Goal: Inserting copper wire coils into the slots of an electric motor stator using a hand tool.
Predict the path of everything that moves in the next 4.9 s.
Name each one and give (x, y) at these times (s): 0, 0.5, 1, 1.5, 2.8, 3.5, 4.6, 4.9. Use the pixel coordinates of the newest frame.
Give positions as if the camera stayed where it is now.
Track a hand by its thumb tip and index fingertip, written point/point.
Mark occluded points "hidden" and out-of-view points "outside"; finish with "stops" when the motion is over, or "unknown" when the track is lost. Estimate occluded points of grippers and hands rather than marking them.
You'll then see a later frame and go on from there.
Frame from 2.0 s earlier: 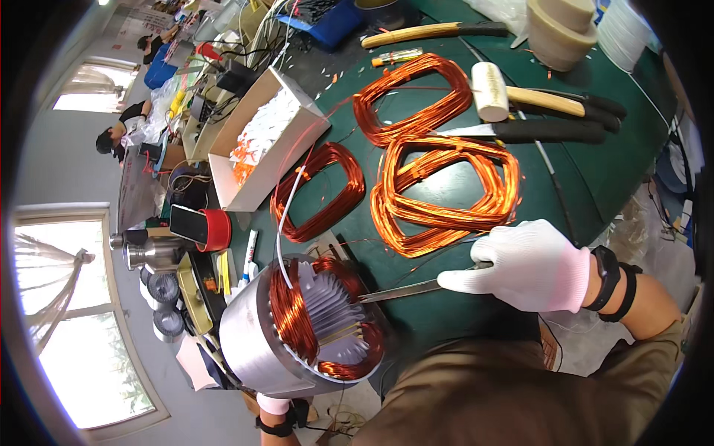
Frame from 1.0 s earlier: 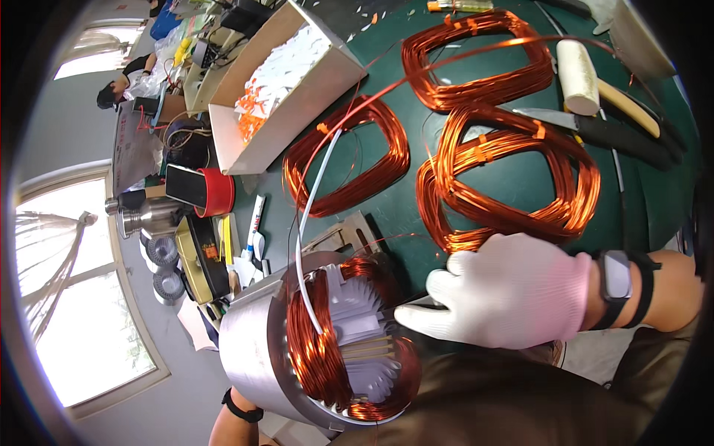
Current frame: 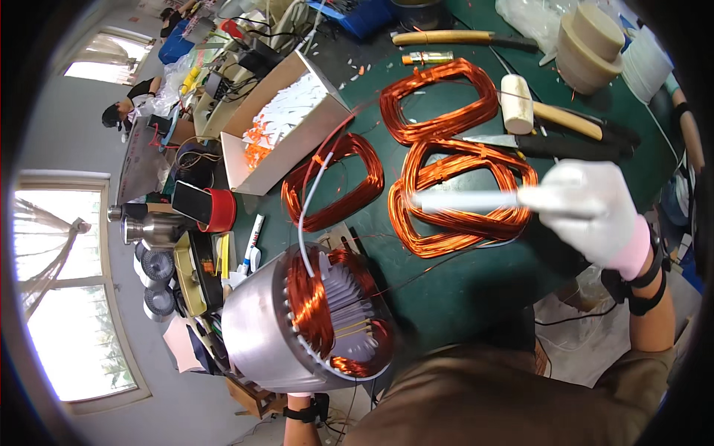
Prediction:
flat steel blade tool with taped handle: (502, 201) (329, 76) (574, 151) (562, 181) stops
metal rod pressing tool with black handle: (602, 136) hidden hidden hidden (571, 232) hidden hidden hidden
steel motor stator with copper windings: (301, 321) (308, 317) (271, 383) (272, 417) (355, 290) (379, 274) (361, 290) (338, 310)
left hand: (306, 349)/(298, 338) (298, 337)/(296, 325) (287, 347)/(287, 329) (261, 345)/(270, 323) (304, 291)/(307, 267) (318, 302)/(310, 271) (313, 305)/(297, 276) (310, 299)/(289, 266)
right hand: (548, 213)/(523, 201) (348, 77)/(323, 46) (596, 176)/(590, 154) (581, 145)/(579, 133) (576, 242)/(586, 240) (434, 287)/(422, 249) (434, 270)/(415, 246) (422, 272)/(422, 258)

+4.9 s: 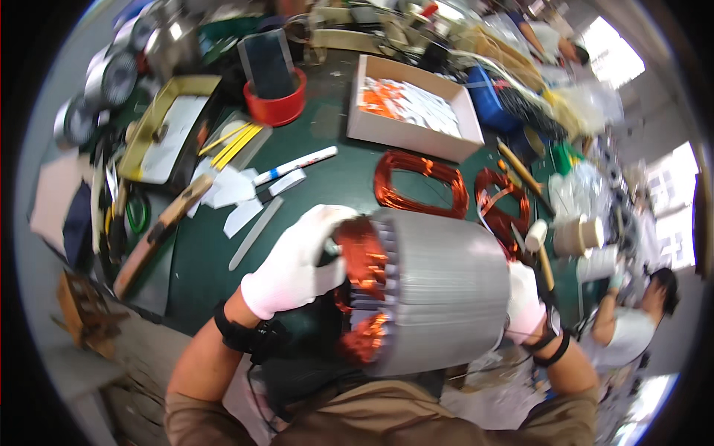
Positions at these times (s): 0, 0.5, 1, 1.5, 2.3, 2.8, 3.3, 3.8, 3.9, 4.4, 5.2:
metal rod pressing tool with black handle: hidden (463, 286) (472, 282) (491, 292) (463, 304) (460, 305) (463, 309) (460, 313) (461, 313) (468, 304) (464, 284)
steel motor stator with copper windings: (424, 292) (400, 291) (419, 288) stops
left hand: (342, 268)/(355, 221) (291, 274)/(300, 242) (291, 243)/(291, 209) (235, 224)/(226, 183) (296, 280)/(271, 190) (292, 282)/(270, 191) (290, 283)/(272, 192) (289, 290)/(278, 201) (289, 291)/(274, 203) (296, 292)/(281, 203) (305, 267)/(304, 194)
right hand: (474, 292)/(481, 282) (470, 292)/(485, 287) (485, 288)/(490, 283) (504, 300)/(511, 292) (482, 311)/(499, 306) (477, 312)/(494, 309) (477, 317)/(495, 315) (475, 322)/(494, 321) (476, 322)/(494, 321) (483, 316)/(500, 309) (475, 291)/(483, 286)

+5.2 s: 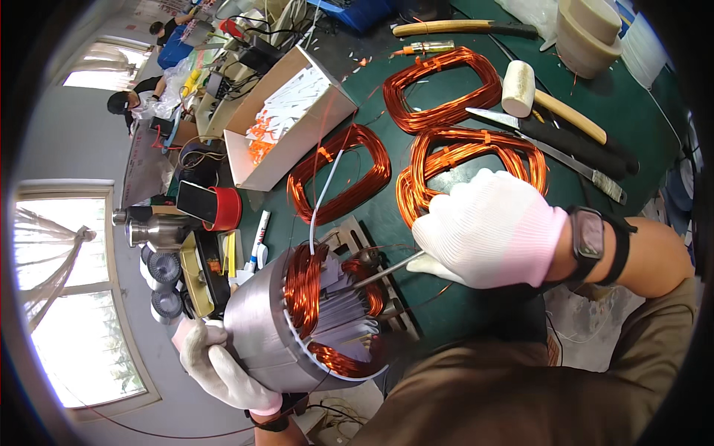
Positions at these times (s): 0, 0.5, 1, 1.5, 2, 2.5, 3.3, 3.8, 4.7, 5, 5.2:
metal rod pressing tool with black handle: (404, 263) (413, 253) (442, 269) (434, 267) (432, 230) hidden hidden hidden (433, 212) (433, 212) hidden
left hand: (207, 352)/(194, 321) (211, 352)/(205, 327) (211, 357)/(197, 327) (213, 353)/(202, 326) (261, 367)/(255, 334) (358, 391)/(339, 338) (344, 372)/(310, 333) (235, 243)/(230, 239) (217, 250)/(216, 252) (305, 425)/(298, 422) (316, 425)/(309, 420)
right hand: (424, 263)/(453, 238) (440, 250)/(467, 220) (473, 266)/(502, 245) (465, 272)/(496, 251) (445, 244)/(483, 214) (477, 239)/(477, 220) (436, 267)/(429, 248) (475, 289)/(460, 263) (494, 335)/(493, 311) (396, 408)/(371, 408) (377, 416)/(352, 426)

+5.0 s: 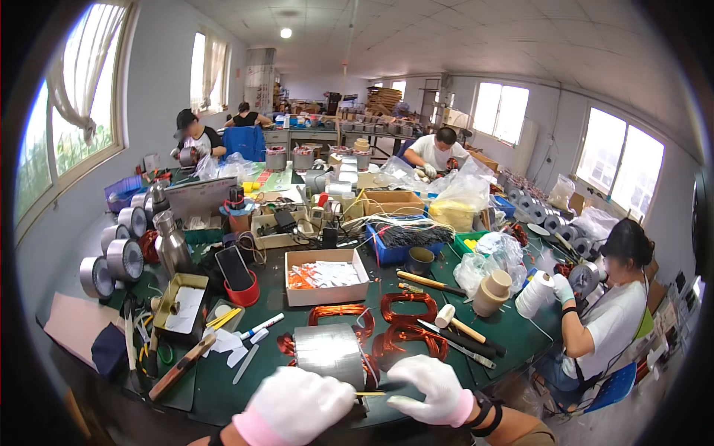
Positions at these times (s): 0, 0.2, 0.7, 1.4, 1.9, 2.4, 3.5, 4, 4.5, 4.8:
metal rod pressing tool with black handle: (385, 360) hidden hidden hidden (391, 358) (372, 357) (374, 356) (382, 355) (460, 337) hidden
thin yellow slot wedge: (369, 394) (361, 399) (261, 359) (299, 359) hidden hidden hidden hidden hidden (299, 359)
flat translucent plastic stick: (245, 363) (245, 363) (245, 363) (245, 363) (245, 363) hidden hidden hidden (256, 350) (262, 354)
left hand: (334, 401)/(333, 395) (338, 405)/(335, 400) (251, 364)/(250, 366) (293, 364)/(289, 363) (295, 365)/(288, 365) (270, 356)/(270, 347) (268, 361)/(265, 357) (276, 361)/(269, 362) (250, 358)/(248, 360) (248, 363)/(246, 362)
right hand: (392, 396)/(393, 377) (378, 404)/(372, 399) (406, 358)/(397, 349) (423, 361)/(419, 354) (385, 361)/(408, 356) (380, 359)/(400, 356) (393, 357)/(412, 354) (397, 358)/(416, 356) (463, 343)/(472, 353) (450, 325)/(447, 315)

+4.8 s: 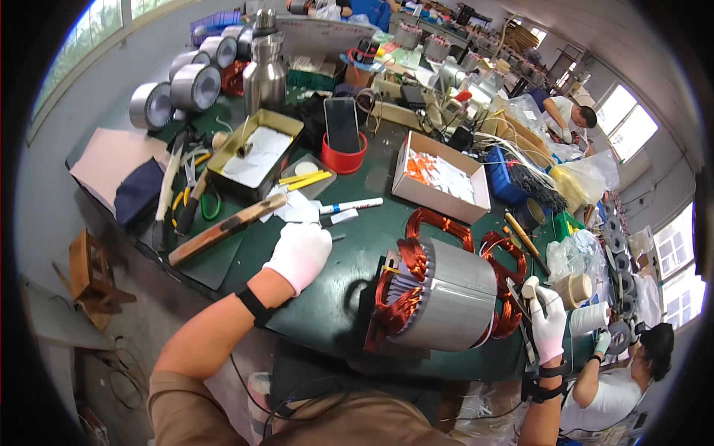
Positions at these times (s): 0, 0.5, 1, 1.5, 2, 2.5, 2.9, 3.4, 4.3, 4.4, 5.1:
metal rod pressing tool with black handle: hidden hidden hidden hidden hidden (525, 331) (521, 327) (506, 332) (475, 327) (478, 322) (480, 315)
flat translucent plastic stick: (336, 239) (370, 264) (376, 266) (390, 274) hidden hidden hidden hidden hidden hidden hidden
steel motor stator with copper windings: (441, 295) (441, 295) (441, 295) (441, 295) (441, 295) (420, 289) (413, 288) stops
left hand: (312, 244)/(310, 241) (363, 268)/(352, 266) (363, 273)/(361, 263) (373, 278)/(368, 273) (380, 249)/(376, 258) (359, 236)/(374, 237) (353, 216)/(351, 215) (378, 214)/(368, 214) (378, 200)/(375, 204) (403, 200)/(404, 203) (402, 193)/(397, 194)
right hand: (535, 303)/(538, 290) (507, 247)/(495, 240) (504, 254)/(492, 255) (505, 253)/(493, 256) (519, 300)/(517, 285) (532, 338)/(536, 334) (527, 349)/(533, 341) (515, 353)/(523, 339) (487, 352)/(489, 332) (489, 346)/(490, 327) (504, 328)/(498, 316)

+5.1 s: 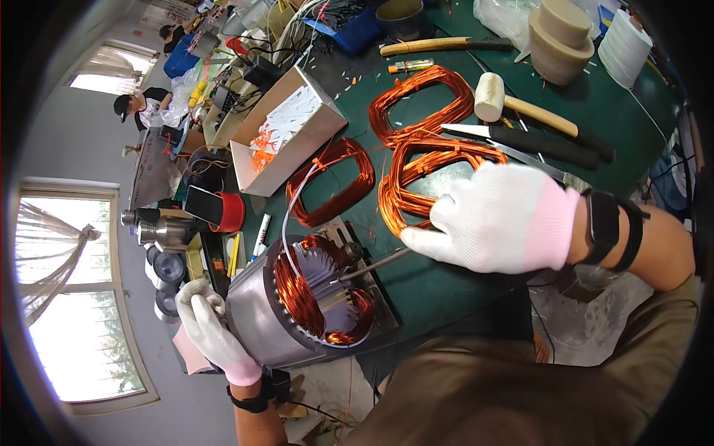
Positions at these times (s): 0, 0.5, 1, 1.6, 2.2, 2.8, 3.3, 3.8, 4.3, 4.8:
metal rod pressing tool with black handle: (388, 260) (341, 278) (346, 270) (385, 245) (413, 234) (416, 243) (419, 246) (416, 248) (419, 255) (406, 248)
right hand: (460, 230)/(435, 222) (393, 268)/(380, 257) (390, 256)/(392, 249) (408, 245)/(421, 223) (452, 232)/(461, 213) (453, 243)/(460, 227) (455, 246)/(463, 229) (454, 247)/(464, 231) (466, 244)/(451, 227) (449, 243)/(449, 228)

